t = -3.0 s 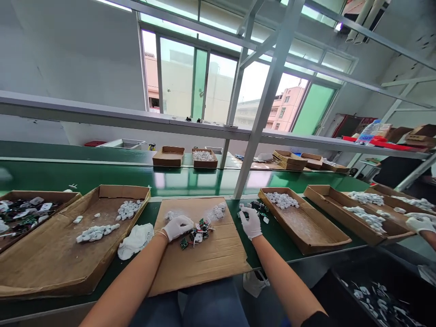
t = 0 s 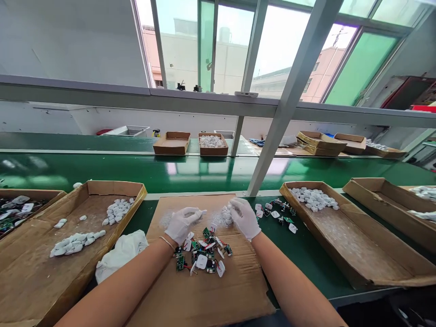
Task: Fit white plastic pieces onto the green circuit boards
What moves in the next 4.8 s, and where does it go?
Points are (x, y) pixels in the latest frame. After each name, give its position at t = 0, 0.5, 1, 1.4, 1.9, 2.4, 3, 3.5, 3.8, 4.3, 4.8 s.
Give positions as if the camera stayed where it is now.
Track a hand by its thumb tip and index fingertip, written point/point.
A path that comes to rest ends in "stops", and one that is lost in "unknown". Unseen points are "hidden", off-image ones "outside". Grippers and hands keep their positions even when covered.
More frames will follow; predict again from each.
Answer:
green circuit board with white plug: hidden hidden hidden hidden hidden (207, 232) (203, 222) (202, 224) (201, 223) (206, 225) (206, 227)
small white plastic piece: (230, 208) (208, 222) (207, 225) (207, 228) (216, 225) (221, 220) (210, 225) (217, 222) (215, 219) (208, 221) (208, 224)
left hand: (201, 214)/(200, 212) (206, 221)/(204, 222) (207, 226)/(204, 225) (208, 230)/(204, 225) (197, 218)/(195, 217) (212, 238)/(212, 229) (205, 228)/(204, 225) (202, 228)/(200, 222) (205, 228)/(203, 223) (209, 231)/(206, 219) (209, 232)/(206, 223)
right hand: (232, 208)/(230, 203) (211, 227)/(209, 218) (209, 228)/(207, 221) (208, 231)/(208, 226) (213, 227)/(215, 220) (216, 219)/(217, 214) (215, 230)/(206, 233) (216, 225)/(219, 218) (213, 223)/(216, 213) (212, 225)/(211, 218) (211, 229)/(208, 223)

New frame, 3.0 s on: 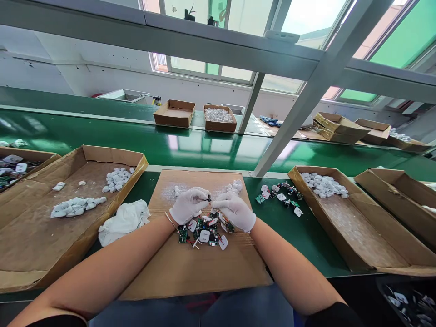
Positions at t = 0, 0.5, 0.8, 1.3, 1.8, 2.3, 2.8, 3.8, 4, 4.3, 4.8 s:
green circuit board with white plug: (207, 198) (206, 200) (205, 198) (209, 201) (209, 202) (210, 209) (213, 211) (212, 214) (212, 216) (213, 215) (214, 220)
small white plastic piece: (214, 202) (223, 199) (219, 196) (212, 197) (212, 200) (214, 206) (217, 209) (216, 213) (216, 214) (217, 214) (217, 219)
left hand: (209, 204)/(207, 201) (206, 204)/(204, 197) (209, 204)/(206, 199) (213, 208)/(210, 195) (213, 208)/(210, 199) (214, 215)/(211, 204) (216, 219)/(217, 206) (219, 226)/(219, 210) (220, 224)/(220, 212) (219, 225)/(220, 213) (218, 225)/(220, 217)
right hand: (219, 207)/(209, 209) (221, 203)/(225, 196) (218, 200)/(220, 190) (216, 202)/(215, 195) (215, 206)/(212, 199) (215, 208)/(215, 198) (214, 215)/(213, 207) (215, 218)/(213, 217) (214, 222)/(215, 220) (215, 220)/(213, 218) (219, 228)/(213, 219)

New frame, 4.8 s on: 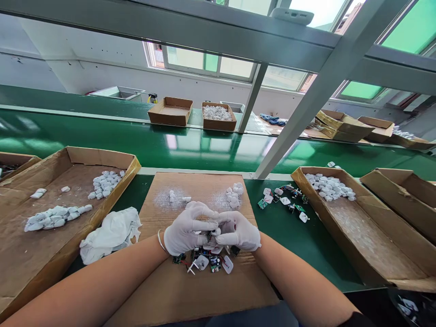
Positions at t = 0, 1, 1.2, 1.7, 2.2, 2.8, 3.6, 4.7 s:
left hand: (217, 239)/(219, 230) (215, 240)/(219, 219) (216, 242)/(223, 224) (217, 249)/(222, 223) (218, 251)/(218, 226) (217, 251)/(219, 226) (219, 245)/(221, 225) (220, 238)/(224, 227)
right hand: (218, 244)/(211, 231) (218, 234)/(210, 226) (214, 235)/(213, 228) (215, 238)/(209, 235) (215, 241)/(210, 230) (215, 232)/(209, 231) (207, 237)/(210, 235) (209, 229)/(211, 238)

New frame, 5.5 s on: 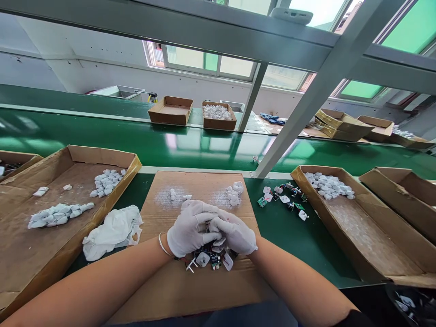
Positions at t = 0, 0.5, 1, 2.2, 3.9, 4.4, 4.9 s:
left hand: (220, 232)/(222, 220) (216, 231)/(219, 223) (222, 241)/(223, 215) (214, 242)/(221, 216) (210, 282)/(219, 202) (220, 240)/(228, 214) (221, 252)/(226, 226)

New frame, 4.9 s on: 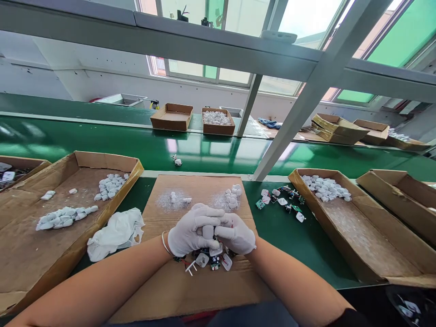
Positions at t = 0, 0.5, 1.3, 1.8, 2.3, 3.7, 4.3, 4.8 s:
green circuit board with white plug: (208, 232) (209, 225) (202, 177) (197, 163) stops
small white plastic piece: (208, 232) (209, 225) (198, 177) (194, 162) stops
green circuit board with white plug: hidden hidden hidden hidden (210, 229) (210, 229) (209, 223) (212, 209)
small white plastic piece: hidden hidden hidden (235, 194) (241, 195) (212, 209) (226, 203) (223, 204)
left hand: (219, 250)/(224, 226) (220, 231)/(218, 218) (205, 180)/(201, 176) (203, 170)/(197, 163) (202, 200)/(205, 199) (217, 213)/(207, 213) (213, 231)/(215, 224) (217, 219)/(219, 201)
right hand: (213, 231)/(215, 241) (217, 223)/(208, 220) (232, 203)/(234, 198) (232, 196)/(232, 198) (241, 192)/(236, 190) (215, 217)/(216, 213) (223, 208)/(226, 201) (225, 207)/(225, 196)

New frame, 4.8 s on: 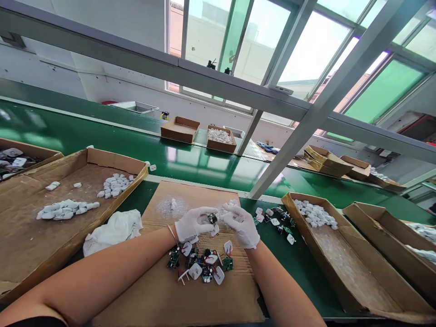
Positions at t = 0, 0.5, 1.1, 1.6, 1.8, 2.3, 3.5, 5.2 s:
green circuit board with white plug: (212, 219) (210, 218) (212, 220) (211, 218) (211, 218) (211, 217) (213, 233) (212, 240)
small white plastic piece: (222, 215) (220, 216) (218, 215) (218, 216) (215, 216) (216, 216) (218, 230) hidden
left hand: (216, 229)/(218, 212) (214, 226)/(216, 213) (215, 229)/(215, 214) (216, 227)/(214, 212) (216, 227)/(213, 214) (216, 225)/(213, 213) (217, 242)/(219, 227) (228, 253)/(229, 239)
right hand: (224, 218)/(224, 208) (223, 220)/(224, 212) (220, 219)/(219, 213) (221, 221)/(222, 213) (218, 223)/(215, 216) (221, 221)/(216, 214) (216, 236)/(208, 219) (213, 245)/(209, 235)

